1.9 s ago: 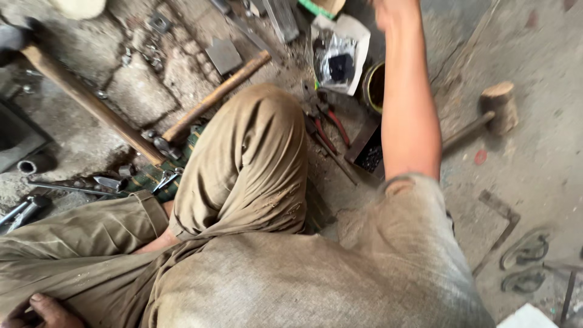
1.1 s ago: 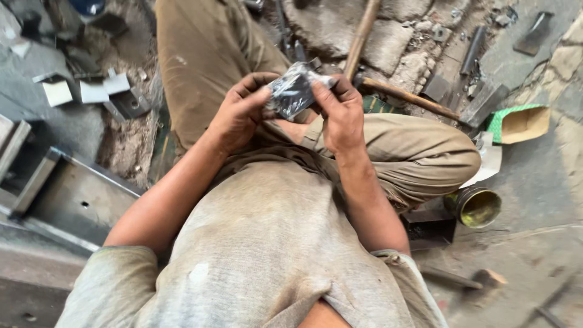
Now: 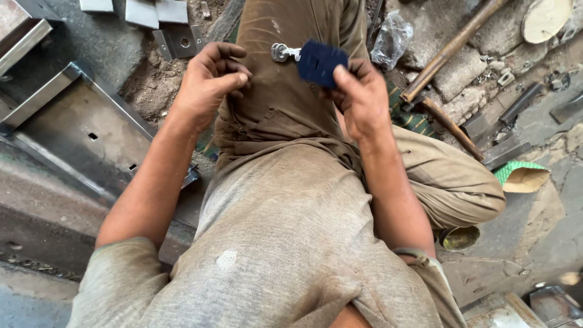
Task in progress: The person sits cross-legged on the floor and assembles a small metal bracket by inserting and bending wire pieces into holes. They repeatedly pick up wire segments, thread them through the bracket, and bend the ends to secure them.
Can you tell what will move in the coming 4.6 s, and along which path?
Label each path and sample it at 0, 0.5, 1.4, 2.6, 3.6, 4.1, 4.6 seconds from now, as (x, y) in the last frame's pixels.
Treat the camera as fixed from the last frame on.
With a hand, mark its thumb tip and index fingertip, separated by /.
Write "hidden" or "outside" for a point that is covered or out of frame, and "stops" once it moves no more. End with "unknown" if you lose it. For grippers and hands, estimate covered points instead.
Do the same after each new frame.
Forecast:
dark blue lock body: (322, 64) (309, 118) hidden (323, 108) stops
silver keys on a white string: (284, 53) (301, 81) (310, 72) (329, 80) (331, 81) (328, 79) (325, 81)
left hand: (248, 79)/(244, 52) (279, 78)/(280, 62) (279, 73)/(282, 60) (320, 92)/(316, 88) (323, 86)/(318, 84) (322, 87)/(317, 85) (319, 92)/(317, 88)
right hand: (338, 74)/(341, 71) (320, 122)/(330, 119) (291, 107)/(298, 96) (334, 94)/(340, 87) (333, 97)/(339, 89) (330, 89)/(334, 83) (332, 90)/(333, 83)

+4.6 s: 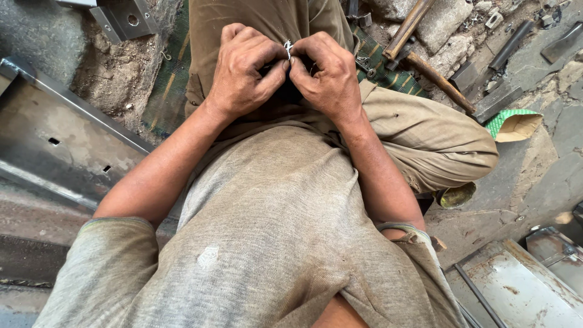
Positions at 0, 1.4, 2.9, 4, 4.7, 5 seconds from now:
silver keys on a white string: (288, 49) (287, 43) (268, 39) (250, 28) (263, 17) (262, 18)
left hand: (283, 63)/(280, 59) (275, 55)/(269, 47) (232, 17)/(228, 20) (213, 0)/(214, 4) outside (244, 22)/(236, 5)
right hand: (298, 58)/(297, 50) (308, 29)/(315, 12) (310, 48)/(320, 30) (285, 54)/(288, 30) (323, 50)/(325, 37) (331, 47)/(331, 31)

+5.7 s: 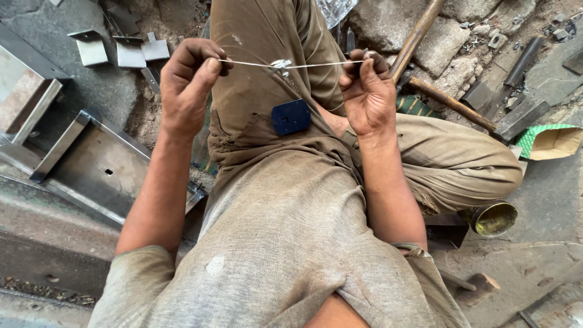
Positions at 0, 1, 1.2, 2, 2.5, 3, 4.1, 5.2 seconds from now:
silver keys on a white string: (282, 67) (298, 51) (300, 36) (261, 45) (267, 45) (266, 74) (289, 30) (277, 64)
left hand: (215, 62)/(215, 60) (227, 1)/(231, 4) outside/(225, 1) (177, 21)/(181, 18) (158, 3)/outside (155, 10)/(160, 7) (136, 5)/(144, 0) (252, 59)/(254, 51)
right hand: (370, 62)/(370, 56) (404, 64)/(407, 57) (394, 60)/(394, 53) (326, 27)/(334, 9) (293, 60)/(302, 59) (289, 95)/(297, 88) (382, 43)/(385, 38) (294, 69)/(294, 62)

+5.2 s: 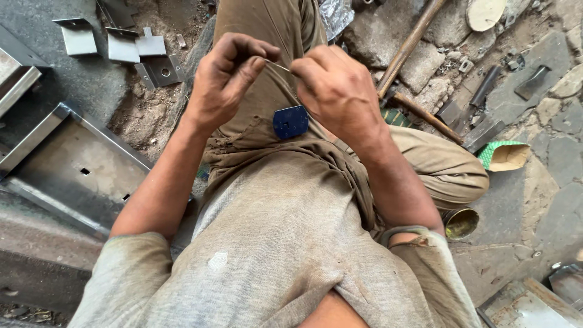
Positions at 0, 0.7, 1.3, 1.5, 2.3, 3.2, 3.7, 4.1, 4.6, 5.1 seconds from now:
silver keys on a white string: (284, 69) (290, 73) (276, 75) (298, 74) (373, 65) (368, 78) (356, 84) (349, 112) (352, 97) (346, 85)
left hand: (260, 62)/(262, 55) (219, 37)/(222, 36) (216, 28)/(221, 27) (232, 19)/(237, 14) outside (362, 52)/(363, 47) (336, 86)/(333, 82) (344, 107)/(343, 99) (342, 113)/(345, 101) (340, 90)/(337, 89)
right hand: (300, 75)/(301, 69) (297, 74)/(299, 65) (283, 86)/(290, 75) (306, 82)/(310, 74) (467, 104)/(467, 96) (360, 63)/(369, 60) (387, 79)/(389, 73) (345, 118)/(343, 113) (353, 111)/(352, 103) (350, 94)/(353, 85)

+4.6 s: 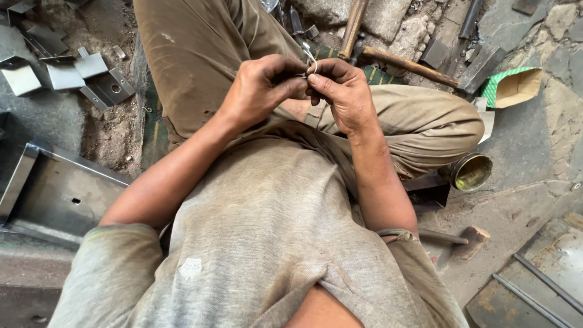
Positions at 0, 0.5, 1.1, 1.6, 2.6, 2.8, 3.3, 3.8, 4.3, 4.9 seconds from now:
dark blue lock body: (247, 110) (247, 110) (247, 110) (248, 109) (250, 107) (247, 105) (223, 88) (248, 37) (270, 60) (228, 60)
silver keys on a white string: (309, 62) (299, 50) (265, 35) (264, 40) (347, 67) (310, 94) (287, 87) (263, 80) hidden hidden
small bent metal bracket: (20, 77) (20, 77) (20, 77) (20, 77) (20, 77) (20, 77) (20, 77) (10, 63) (213, 79) (206, 71)
left hand: (301, 83)/(301, 68) (293, 57)/(292, 57) (260, 39)/(275, 39) (275, 49)/(282, 46) (250, 130)/(231, 87) (252, 125)/(234, 88) (223, 113)/(184, 71) (20, 54)/outside (223, 79)/(193, 64) (202, 73)/(195, 56)
right hand: (316, 76)/(312, 69) (306, 59)/(306, 48) (278, 44)/(285, 6) (293, 61)/(294, 37) (364, 29)/(346, 10) (301, 30)/(286, 17) (235, 79)/(228, 60) (250, 52)/(255, 16) (271, 69)/(283, 35) (234, 71)/(239, 37)

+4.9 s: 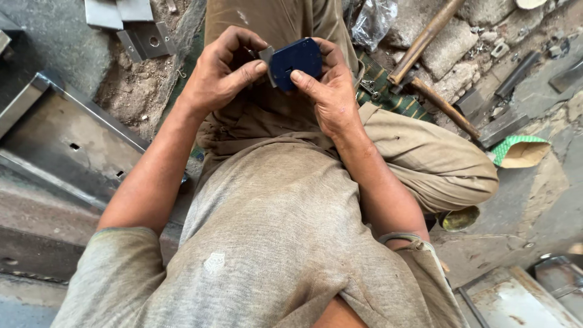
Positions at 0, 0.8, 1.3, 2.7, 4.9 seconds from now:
dark blue lock body: (296, 64) (290, 55) (271, 49) (324, 153) (343, 86)
silver keys on a white string: hidden hidden hidden (323, 90) (372, 96)
small bent metal bracket: (268, 66) (266, 70) (277, 84) (334, 136) (356, 74)
left hand: (265, 67)/(261, 46) (265, 59)/(264, 38) (264, 63)/(268, 45) (337, 150)/(335, 133) (351, 83)/(350, 44)
right hand: (295, 74)/(311, 40) (288, 67)/(306, 33) (280, 98)/(289, 66) (342, 127)/(343, 118) unknown

